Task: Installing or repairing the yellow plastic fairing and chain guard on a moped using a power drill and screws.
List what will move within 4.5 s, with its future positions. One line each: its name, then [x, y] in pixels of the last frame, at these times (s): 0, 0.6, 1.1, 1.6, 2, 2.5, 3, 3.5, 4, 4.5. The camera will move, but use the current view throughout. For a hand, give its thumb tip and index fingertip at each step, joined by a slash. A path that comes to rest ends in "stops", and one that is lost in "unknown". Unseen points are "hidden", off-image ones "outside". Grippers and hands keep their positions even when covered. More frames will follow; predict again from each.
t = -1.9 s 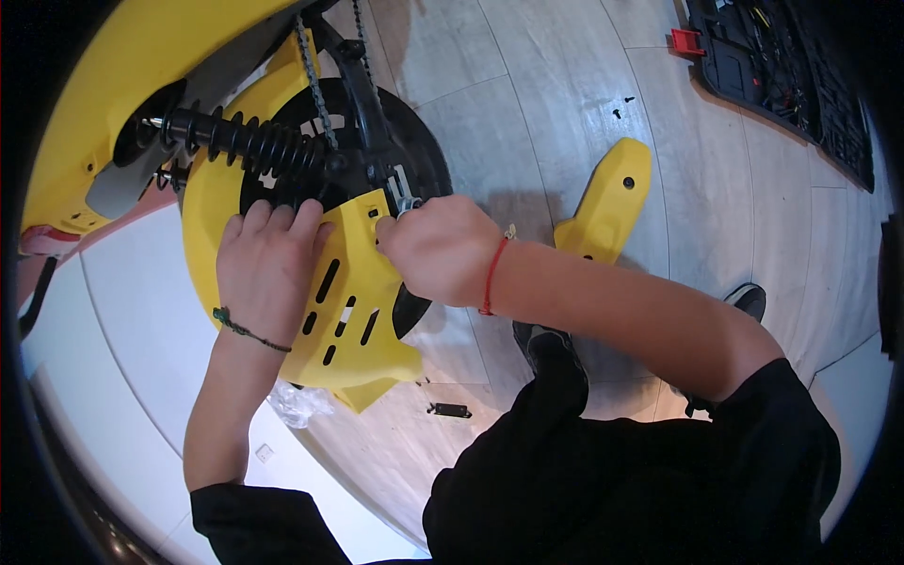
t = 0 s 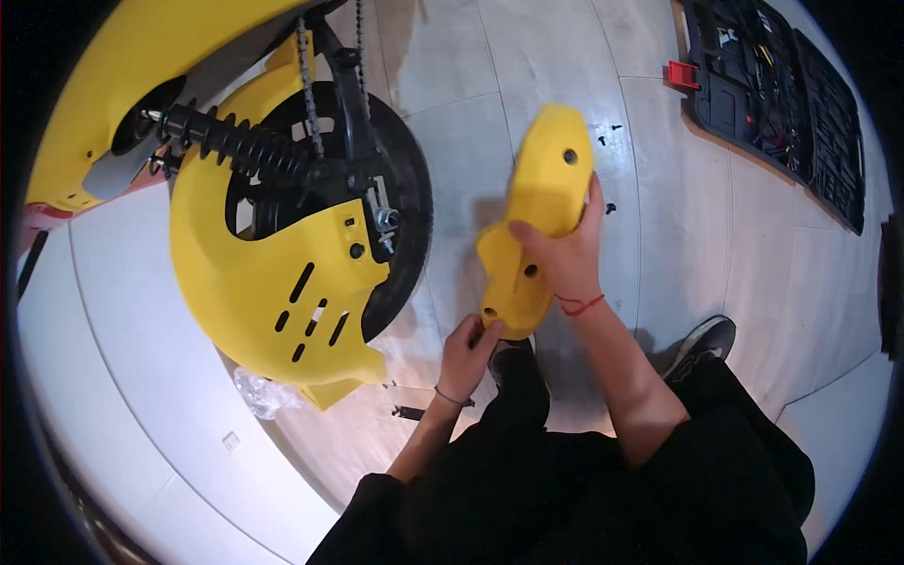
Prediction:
long yellow plastic guard cover: [535, 222] [382, 229] [363, 215] [359, 211] [368, 209] [361, 210] [402, 211] [368, 180] [356, 170] [459, 193]
left hand: [495, 324]/[489, 318] [430, 353]/[429, 354] [392, 346]/[388, 363] [382, 337]/[385, 350] [382, 335]/[385, 352] [381, 335]/[383, 354] [412, 335]/[408, 345] [391, 308]/[387, 316] [382, 300]/[376, 307] [414, 332]/[395, 333]
right hand: [517, 228]/[580, 181] [378, 257]/[417, 156] [352, 258]/[405, 153] [349, 256]/[406, 149] unknown

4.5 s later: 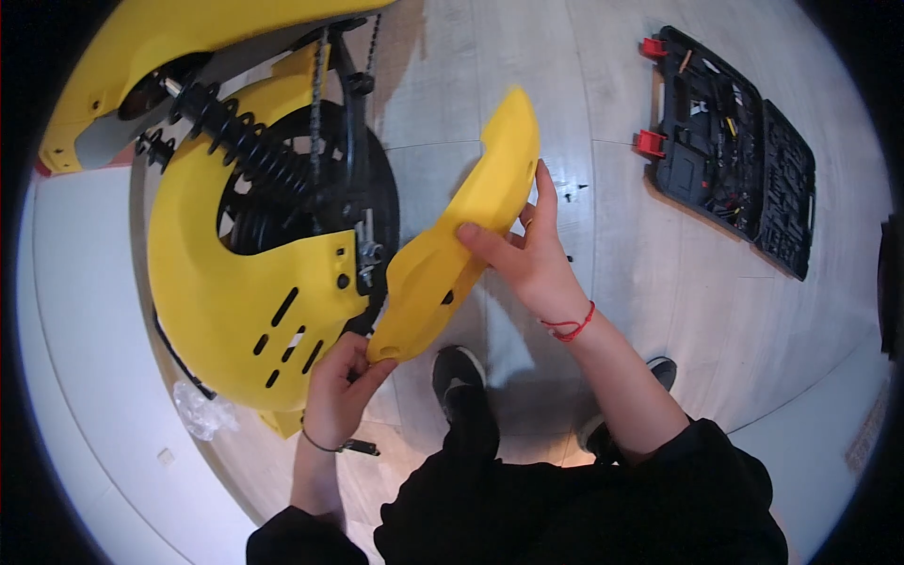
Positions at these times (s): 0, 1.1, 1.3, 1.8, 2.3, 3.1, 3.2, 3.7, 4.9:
long yellow plastic guard cover: [459, 237] [376, 205] [373, 207] [402, 206] [440, 201] [537, 238] [533, 229] [532, 222] [510, 268]
left hand: [389, 363]/[371, 363] [384, 341]/[376, 337] [385, 340]/[376, 335] [415, 395]/[405, 381] [451, 376]/[455, 355] [480, 265]/[499, 250] [469, 253]/[492, 235] [451, 234]/[475, 219] [447, 301]/[475, 297]
right hand: [463, 231]/[530, 171] [338, 151]/[400, 91] [338, 151]/[396, 97] [369, 128]/[424, 92] [410, 117]/[476, 82] [661, 220]/[634, 223] [663, 244]/[634, 245] [625, 378]/[621, 344] [547, 383]/[540, 350]

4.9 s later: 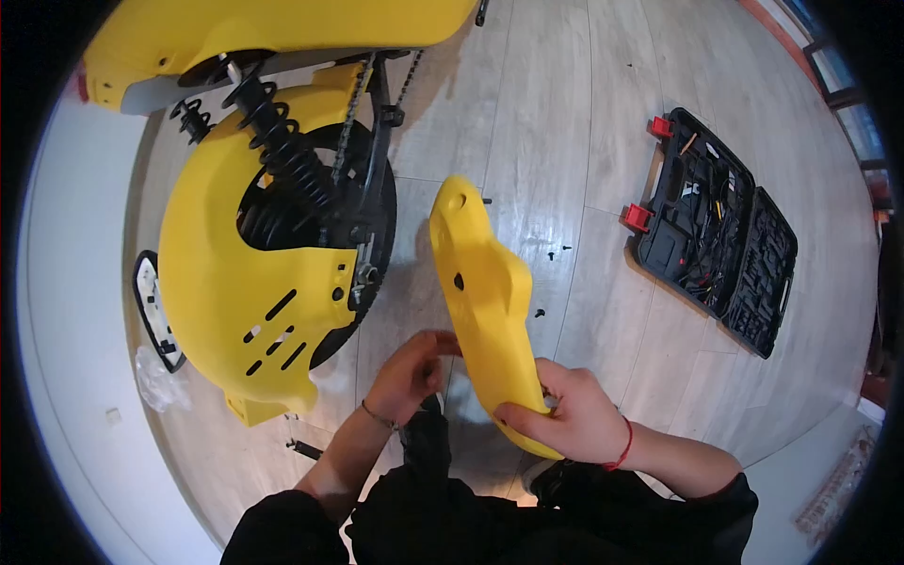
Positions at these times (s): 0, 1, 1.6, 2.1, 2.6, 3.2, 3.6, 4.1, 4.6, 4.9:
long yellow plastic guard cover: [490, 311] [675, 545] outside [79, 444] [71, 306] [108, 264] [160, 254] [225, 242] [291, 240] [297, 244]
long yellow plastic guard cover: hidden hidden [289, 209] [289, 209] [289, 209] [289, 209] [289, 209] [245, 303] [237, 337] [243, 330]
left hand: [425, 330]/[450, 331] outside outside [106, 499]/[116, 471] [67, 345]/[85, 325] [98, 277]/[114, 274] [147, 273]/[163, 266] [208, 263]/[231, 244] [264, 265]/[296, 231] [272, 274]/[302, 240]
right hand: [505, 417]/[503, 387] outside outside unknown

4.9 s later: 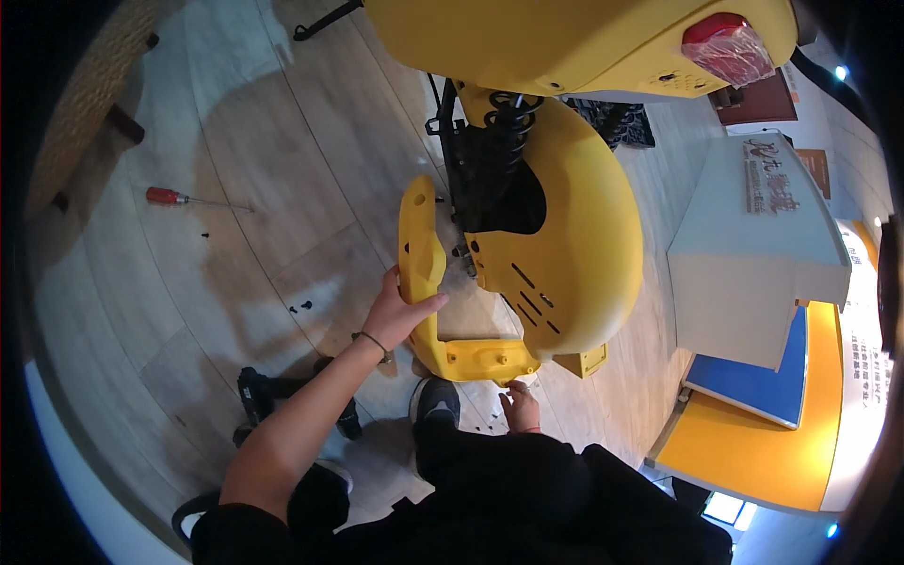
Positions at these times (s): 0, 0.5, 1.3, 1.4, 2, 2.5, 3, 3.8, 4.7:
long yellow plastic guard cover: [421, 266] [429, 290] [413, 285] [409, 279] [405, 293] [392, 280] [418, 286] [430, 287] [473, 329]
long yellow plastic guard cover: [480, 360] [490, 353] [511, 328] stops
left hand: [442, 300]/[400, 269] [456, 316]/[418, 293] [436, 304]/[392, 288] [436, 303]/[390, 286] [420, 334]/[397, 308] [364, 329]/[367, 317] [358, 336]/[361, 318] [364, 283]/[368, 270] [390, 266]/[389, 252]
right hand: [498, 397]/[503, 391] [481, 376]/[486, 367] [504, 386]/[510, 380] [477, 400]/[477, 392] [397, 314]/[396, 294] [398, 312]/[400, 282] [418, 316]/[401, 286] [443, 304]/[443, 262] [493, 358]/[478, 323]

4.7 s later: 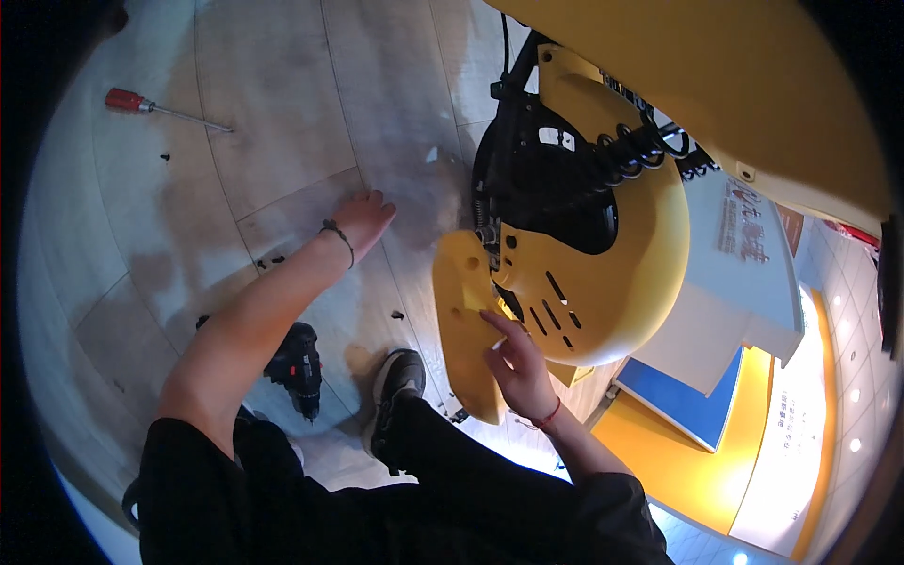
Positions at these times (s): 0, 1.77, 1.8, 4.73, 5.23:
long yellow plastic guard cover: [472, 322] [479, 191] [480, 187] [470, 202] [453, 208]
left hand: [376, 225]/[378, 209] [486, 177]/[472, 165] [490, 172]/[473, 161] unknown
right hand: [487, 355]/[480, 317] [476, 352]/[493, 316] [479, 354]/[497, 319] [515, 290]/[476, 266] [501, 283]/[466, 256]

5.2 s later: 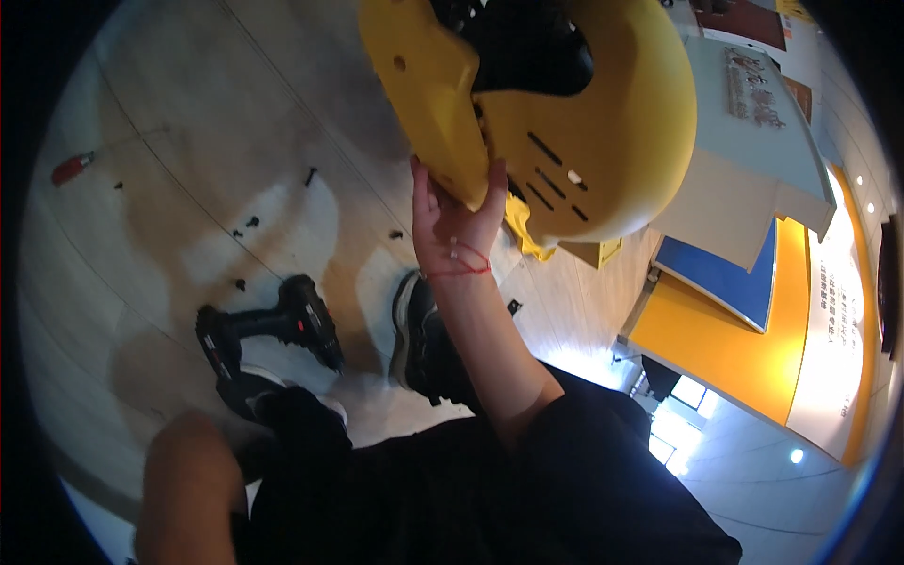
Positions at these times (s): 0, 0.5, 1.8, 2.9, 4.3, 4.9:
long yellow plastic guard cover: [431, 96] [448, 91] [452, 68] [435, 77] [425, 83] [412, 92]
right hand: [506, 162]/[462, 145] [526, 170]/[482, 152] [514, 164]/[479, 148] [482, 166]/[478, 157] [472, 177]/[472, 162] [453, 193]/[458, 170]

